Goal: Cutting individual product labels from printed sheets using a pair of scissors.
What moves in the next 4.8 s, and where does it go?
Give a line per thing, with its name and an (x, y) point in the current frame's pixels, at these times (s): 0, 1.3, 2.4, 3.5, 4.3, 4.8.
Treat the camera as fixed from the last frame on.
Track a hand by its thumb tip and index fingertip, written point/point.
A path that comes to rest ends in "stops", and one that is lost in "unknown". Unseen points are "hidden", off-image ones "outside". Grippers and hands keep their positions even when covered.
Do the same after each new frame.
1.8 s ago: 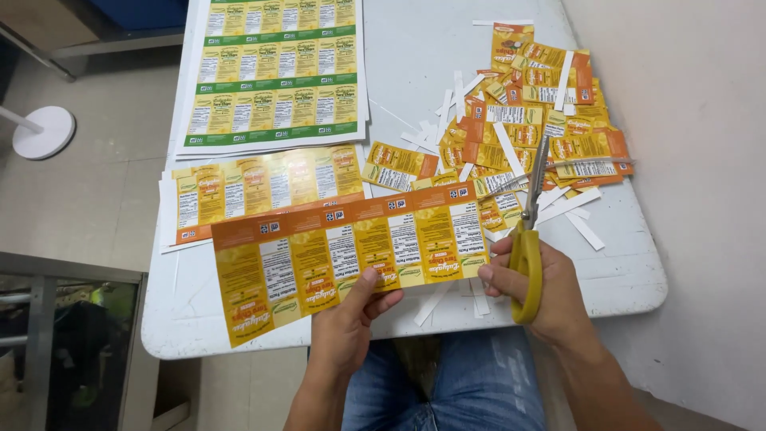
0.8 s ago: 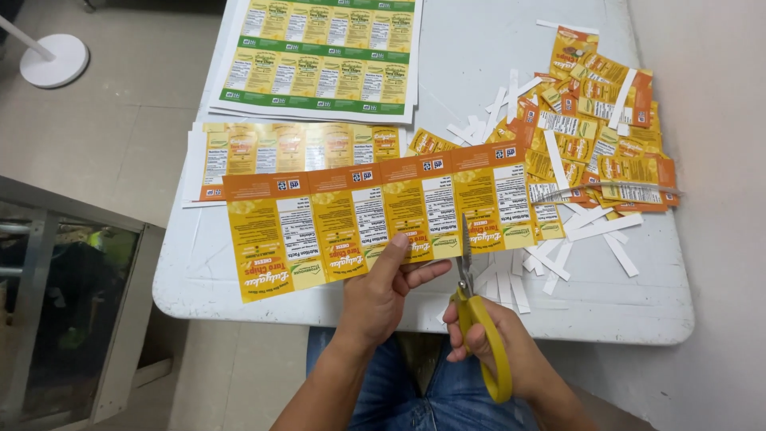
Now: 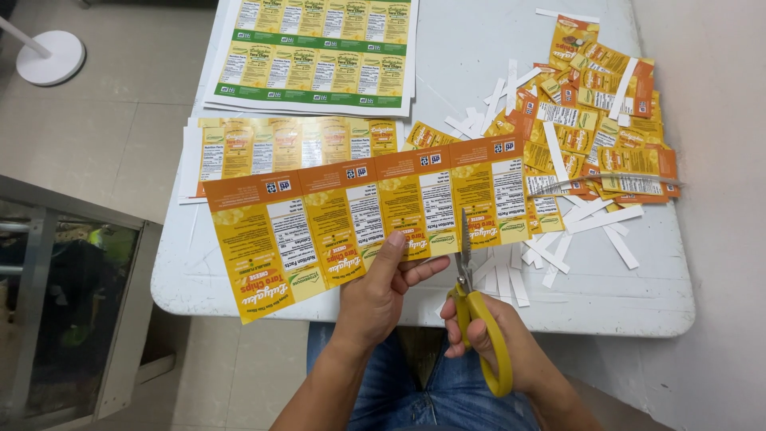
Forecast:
yellow-handled scissors: (469, 299) (472, 296) (476, 296) (486, 301) (499, 292) (521, 250)
yellow-orange label strip: (371, 221) (378, 219) (391, 244) (397, 258) (384, 269) (389, 248)
single yellow-orange label: hidden hidden hidden hidden (537, 229) (574, 151)
left hand: (400, 234)/(397, 203) (406, 233)/(403, 200) (418, 253)/(439, 235) (427, 268)/(452, 252) (439, 272)/(465, 259) (443, 275)/(433, 249)
right hand: (475, 326)/(440, 316) (466, 324)/(449, 319) (469, 323)/(453, 317) (473, 320)/(453, 307) (484, 309)/(456, 292) (475, 275)/(484, 267)

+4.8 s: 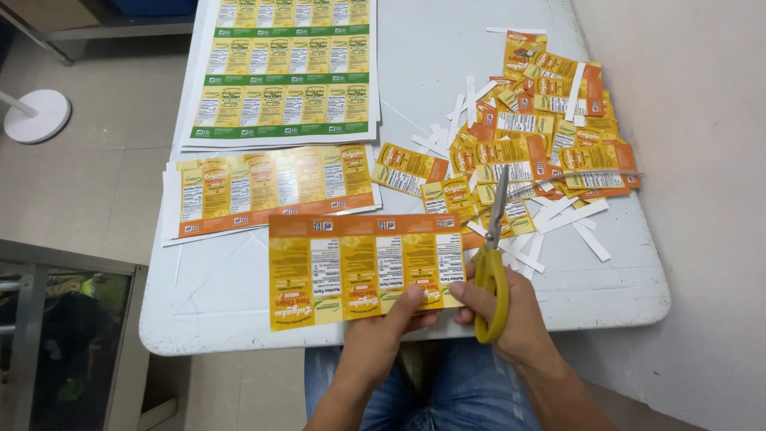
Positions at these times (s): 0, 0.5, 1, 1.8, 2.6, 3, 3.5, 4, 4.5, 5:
yellow-handled scissors: (492, 256) (464, 326) (450, 323) (453, 310) (454, 307) stops
yellow-orange label strip: (366, 268) (366, 206) (386, 210) (396, 218) (397, 216) (397, 217) (402, 230) (406, 239) (406, 252) (400, 255)
left hand: (418, 289)/(409, 264) (362, 233)/(363, 213) (379, 244)/(400, 239) (386, 254)/(392, 235) (387, 254)/(393, 236) (387, 253)/(394, 234) (392, 261)/(409, 252) (396, 272)/(410, 258) (404, 286)/(419, 276) (403, 288)/(416, 275)
right hand: (451, 285)/(461, 276) (482, 369)/(439, 348) (460, 353)/(427, 340) (462, 342)/(431, 332) (457, 339)/(435, 332) (453, 335)/(437, 333) (460, 338)/(437, 331) (453, 336)/(438, 331) (461, 332)/(438, 328) (446, 332)/(438, 330)

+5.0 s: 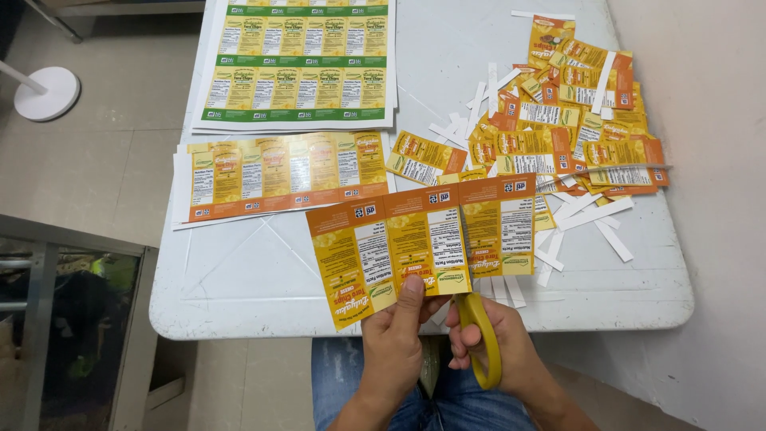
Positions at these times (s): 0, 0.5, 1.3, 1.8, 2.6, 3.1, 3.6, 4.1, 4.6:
yellow-handled scissors: (472, 303) (477, 303) (469, 281) (512, 258) (456, 322) stops
yellow-orange label strip: (413, 247) (393, 261) (389, 254) (409, 261) (430, 210) stops
single yellow-orange label: hidden (498, 234) (504, 137) (549, 98) stops
left hand: (415, 281)/(429, 267) (418, 291)/(434, 286) (411, 280)/(420, 271) (385, 289)/(392, 282) (400, 246)/(411, 236) (399, 251)/(409, 238) stops
right hand: (457, 327)/(448, 324) (475, 328)/(448, 323) (452, 302)/(444, 304) (465, 289)/(482, 278) (465, 356)/(434, 341) stops

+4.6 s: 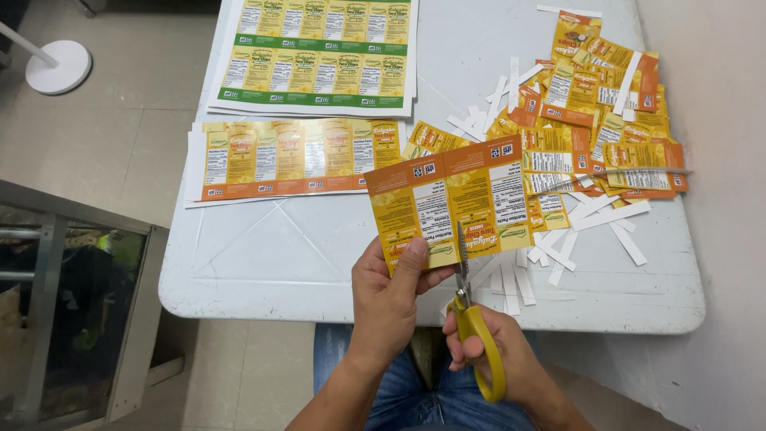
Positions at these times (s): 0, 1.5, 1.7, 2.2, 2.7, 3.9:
yellow-handled scissors: (467, 311) (469, 306) (470, 306) (474, 306) (479, 306) (500, 265)
yellow-orange label strip: (449, 204) (457, 227) (456, 234) (439, 247) (436, 261) (429, 222)
single yellow-orange label: hidden hidden hidden hidden (505, 242) (548, 139)
left hand: (419, 241)/(427, 226) (430, 258)/(437, 244) (432, 264)/(439, 248) (436, 273)/(445, 259) (441, 283)/(448, 274) (429, 242)/(432, 233)
right hand: (472, 344)/(444, 332) (466, 341)/(449, 330) (473, 341)/(449, 331) (472, 338)/(449, 331) (482, 336)/(450, 332) (527, 275)/(469, 293)

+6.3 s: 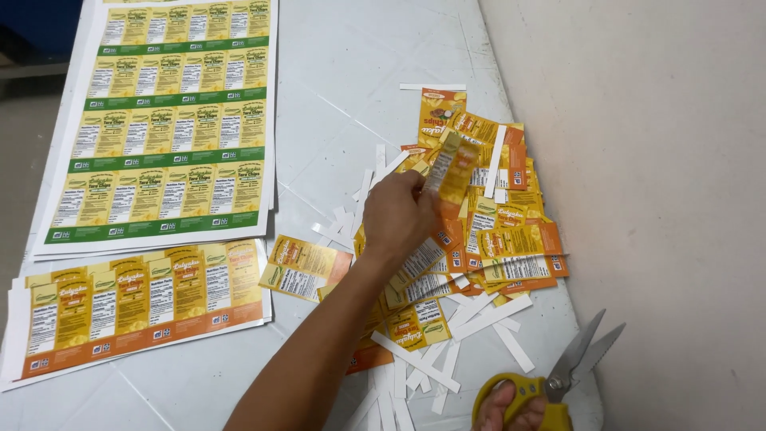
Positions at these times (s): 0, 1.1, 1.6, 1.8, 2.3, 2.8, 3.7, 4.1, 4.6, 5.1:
yellow-handled scissors: (554, 389) outside outside outside outside outside outside outside outside outside
single yellow-orange label: (452, 166) (334, 349) (332, 353) (330, 353) (331, 358) (332, 359) (332, 373) (334, 373) (337, 379) (340, 383)
left hand: (427, 195)/(427, 203) (329, 376)/(340, 343) (328, 382)/(339, 348) (327, 382)/(338, 350) (327, 388)/(339, 353) (329, 391)/(340, 356) (331, 404)/(344, 375) (331, 406)/(344, 371) (333, 411)/(346, 376) (335, 413)/(350, 380)
right hand: (552, 410)/(542, 392) outside outside outside outside outside outside outside outside outside

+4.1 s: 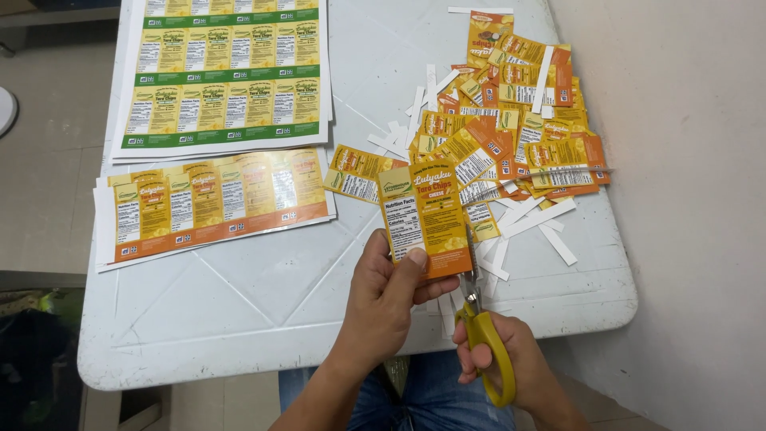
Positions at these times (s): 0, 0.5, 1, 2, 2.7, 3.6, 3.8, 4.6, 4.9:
single yellow-orange label: (425, 221) (427, 227) (429, 232) (431, 238) (435, 246) (433, 255) (432, 256) (425, 264) (434, 279)
left hand: (421, 251)/(425, 232) (422, 257)/(427, 237) (423, 260)/(429, 242) (426, 266)/(431, 249) (427, 273)/(435, 253) (427, 283)/(435, 262) (427, 286)/(434, 265) (417, 290)/(427, 273) (425, 306)/(437, 286)
right hand: (461, 338)/(453, 339) (482, 347)/(452, 338) (483, 349)/(452, 338) (463, 335)/(453, 337) (481, 343)/(454, 335) (469, 341)/(453, 336) (457, 337)/(452, 336) (481, 367)/(443, 347) (478, 356)/(444, 338)

